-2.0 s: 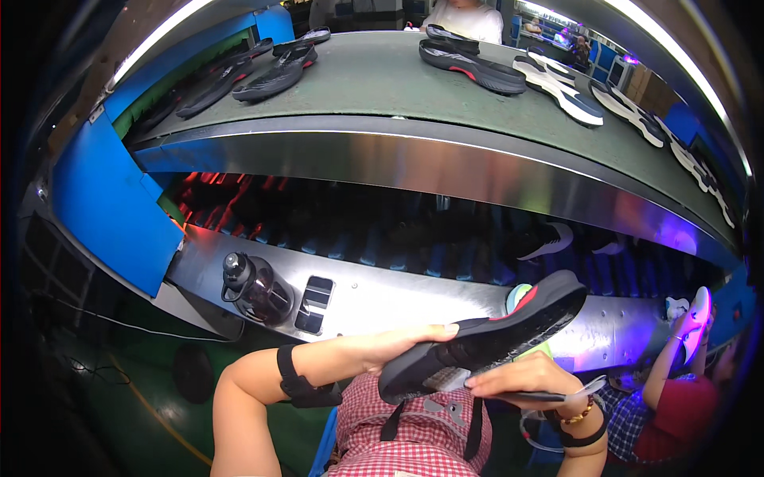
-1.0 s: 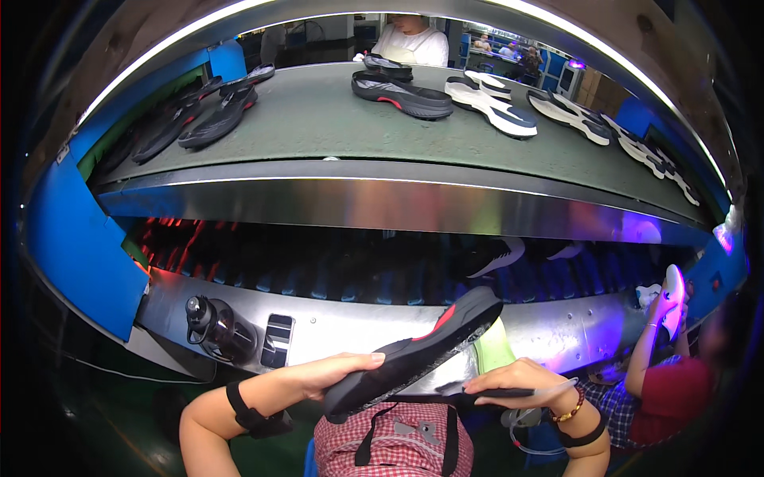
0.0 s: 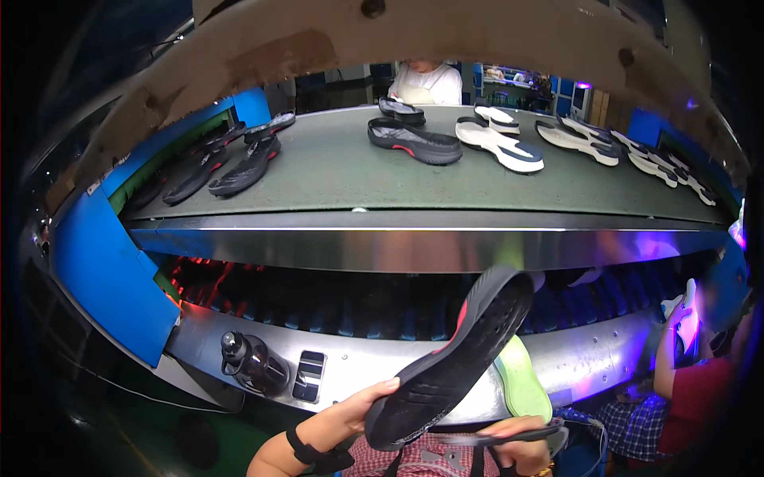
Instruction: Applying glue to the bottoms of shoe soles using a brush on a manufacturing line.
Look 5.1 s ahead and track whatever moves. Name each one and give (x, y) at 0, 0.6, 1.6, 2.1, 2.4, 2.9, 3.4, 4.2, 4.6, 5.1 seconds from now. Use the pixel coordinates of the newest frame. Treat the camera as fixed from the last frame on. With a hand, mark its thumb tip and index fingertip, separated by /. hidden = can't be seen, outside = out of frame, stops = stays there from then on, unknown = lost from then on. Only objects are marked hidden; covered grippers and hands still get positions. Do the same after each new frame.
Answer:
black sole with red accent: (454, 361) (344, 154) (338, 157) stops
black sole with red accent: (413, 141) (413, 141) (413, 141) (413, 141) (413, 141) (413, 141) (413, 141) (413, 141) (413, 141) (428, 155)
glue brush with feed tube: (489, 439) (528, 380) (521, 392) (528, 390) (531, 397) (532, 397) (530, 400) (518, 401) (527, 392) (529, 393)
small round green fruit: hidden (481, 12) (483, 201) (455, 358) (464, 380) hidden hidden hidden hidden hidden
left hand: (397, 379)/(421, 381) (364, 227)/(366, 200) outside (507, 369)/(501, 368) (473, 384)/(486, 360) outside (478, 414)/(485, 399) (502, 371)/(505, 340) (487, 276)/(487, 249) (465, 172)/(453, 152)
right hand: (496, 450)/(491, 436) (549, 391)/(536, 384) (528, 391)/(520, 384) (536, 392)/(530, 387) (541, 400)/(537, 392) (544, 399)/(538, 391) (540, 402)/(536, 394) (513, 413)/(514, 402) (524, 395)/(518, 388) (530, 398)/(522, 390)

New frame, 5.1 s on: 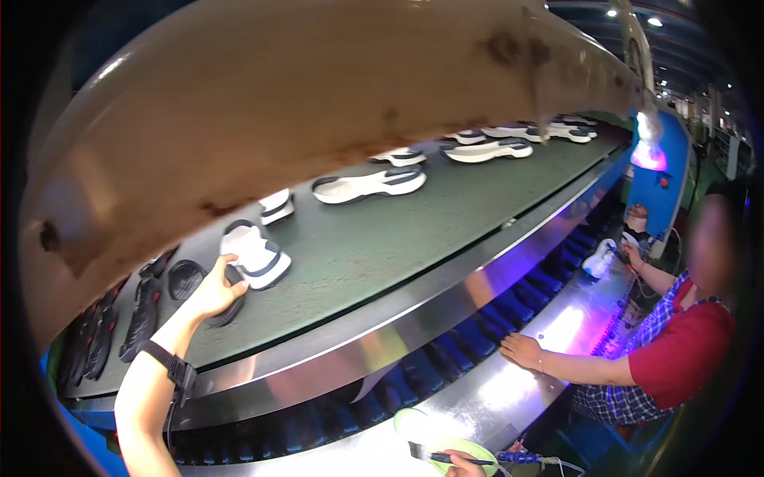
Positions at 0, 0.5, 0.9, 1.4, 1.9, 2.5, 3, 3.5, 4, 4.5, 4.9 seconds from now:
black sole with red accent: (203, 290) (267, 274) (267, 291) (255, 401) outside outside outside outside outside outside outside
glue brush with feed tube: (446, 457) (432, 461) (455, 461) (472, 447) (445, 464) (367, 471) outside outside outside outside outside
left hand: (238, 293)/(227, 273) (304, 289)/(304, 269) (260, 318)/(237, 321) (256, 475)/(262, 433) outside outside outside/(363, 473) outside/(344, 472) outside/(363, 474) outside/(342, 472) outside
right hand: (448, 462)/(438, 456) (432, 467)/(423, 459) (463, 461)/(454, 455) (473, 449)/(471, 440) (445, 470)/(443, 458) (364, 474)/(361, 464) outside outside outside outside outside

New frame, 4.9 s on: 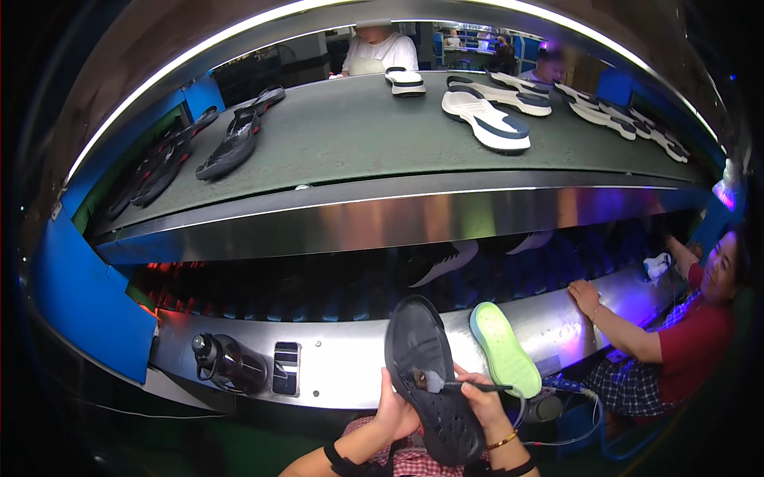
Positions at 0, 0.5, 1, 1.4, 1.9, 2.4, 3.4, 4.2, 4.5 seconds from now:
black sole with red accent: (430, 379) (446, 401) (452, 404) (450, 401) (451, 399) (431, 406) (416, 377) (406, 349) (386, 341)
glue brush with feed tube: (460, 385) (476, 412) (481, 412) (482, 408) (482, 407) (460, 407) (439, 405) (462, 387) (469, 390)
left hand: (386, 367)/(432, 365) (417, 446)/(462, 454) (406, 444)/(434, 465) (336, 398)/(339, 398) (351, 307)/(351, 290) (378, 377)/(426, 379) (355, 359)/(411, 347) (329, 341)/(409, 312) (314, 336)/(392, 303)
right hand: (462, 388)/(455, 380) (483, 412)/(475, 406) (490, 411)/(482, 406) (490, 407)/(481, 404) (492, 405)/(484, 402) (467, 409)/(459, 402) (426, 415)/(419, 402) (452, 410)/(447, 393) (457, 412)/(453, 398)

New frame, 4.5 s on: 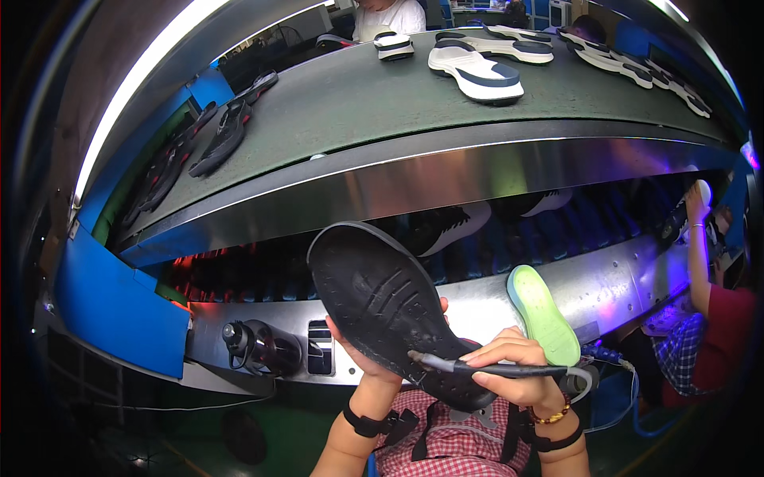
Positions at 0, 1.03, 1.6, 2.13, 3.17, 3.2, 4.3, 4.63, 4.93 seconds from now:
black sole with red accent: (396, 316) (375, 303) (389, 288) (479, 279) (486, 344) (486, 343) (464, 337) (457, 333) (463, 342)
glue brush with feed tube: (483, 368) (509, 390) (513, 370) (506, 386) (549, 390) (552, 390) (557, 352) (516, 347) (515, 339)
left hand: (322, 316)/(401, 274) (294, 310)/(369, 256) (298, 311)/(386, 251) (425, 345)/(467, 320) (448, 350)/(474, 353) (446, 349)/(470, 352) (398, 322)/(435, 325) (408, 306)/(464, 300) (413, 315)/(472, 305)
right hand: (470, 393)/(465, 378) (499, 406)/(491, 388) (515, 378)/(507, 363) (497, 403)/(488, 389) (540, 396)/(521, 392) (542, 395)/(524, 392) (548, 367)/(541, 354) (508, 355)/(503, 344) (504, 346)/(500, 336)

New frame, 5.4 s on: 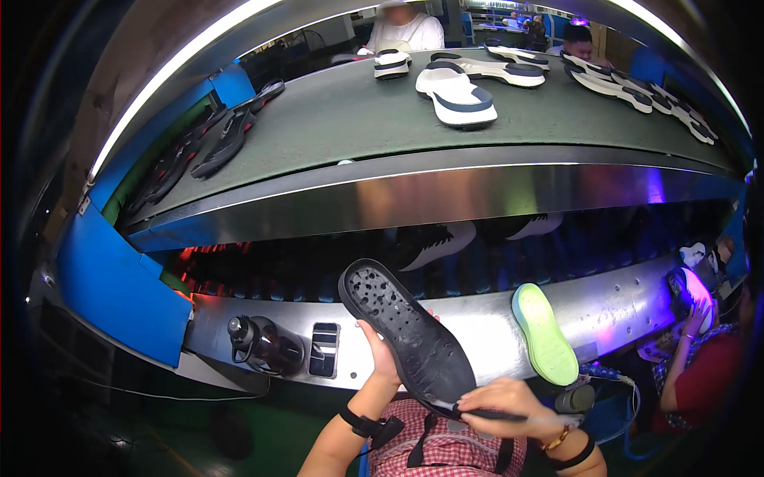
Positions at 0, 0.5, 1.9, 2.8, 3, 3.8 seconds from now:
black sole with red accent: (409, 337) (401, 335) (395, 321) (481, 264) (507, 290) (510, 357)
glue brush with feed tube: (477, 413) (482, 387) (519, 401) (498, 400) (514, 405) (539, 417)
left hand: (354, 320)/(419, 307) (331, 326)/(406, 291) (309, 321)/(403, 271) (403, 349)/(458, 318) (427, 345)/(472, 330) (478, 355)/(497, 364)
right hand: (468, 419)/(465, 409) (473, 397)/(468, 383) (507, 411)/(499, 399) (493, 415)/(482, 399) (508, 422)/(495, 407) (537, 419)/(513, 419)

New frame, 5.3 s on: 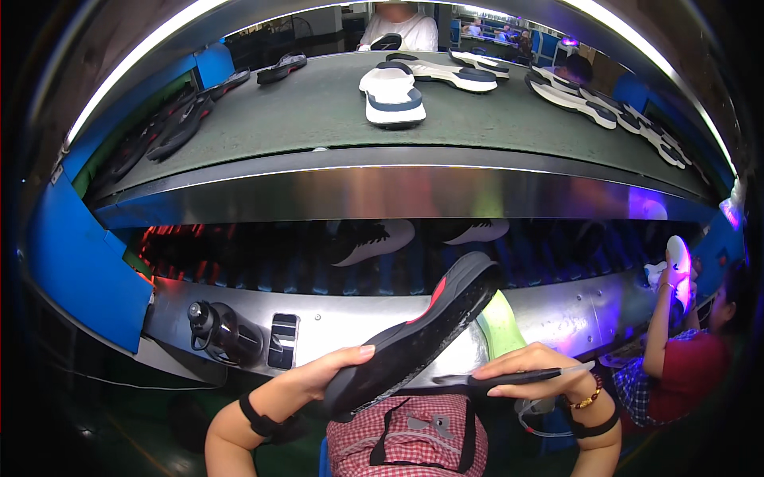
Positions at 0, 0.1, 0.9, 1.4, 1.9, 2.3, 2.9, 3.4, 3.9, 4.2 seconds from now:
black sole with red accent: (418, 337) (429, 331) (432, 329) (427, 332) (423, 322) (238, 94) (214, 109) stops
glue brush with feed tube: (495, 380) (475, 383) (472, 329) (453, 330) (506, 380) (525, 361) (506, 335) (513, 334) (526, 338) (535, 350)
white and navy sole: (392, 95) (392, 95) (392, 95) (392, 95) (392, 95) (392, 95) (376, 86) (385, 102) (410, 148) (412, 170)
left hand: (373, 345)/(398, 351) (392, 342)/(416, 346) (403, 343)/(418, 346) (396, 341)/(422, 343) (373, 347)/(403, 348) (188, 162)/(227, 126) (412, 105)/(388, 76) (422, 116)/(412, 103) (379, 196)/(376, 182) (373, 273)/(390, 215)
right hand: (493, 393)/(479, 378) (464, 396)/(450, 379) (460, 325)/(458, 329) (444, 339)/(450, 321) (534, 372)/(522, 360) (549, 359)/(536, 353) (546, 349)/(526, 344) (548, 350)/(531, 342) (548, 350)/(532, 341) (555, 358)/(537, 350)

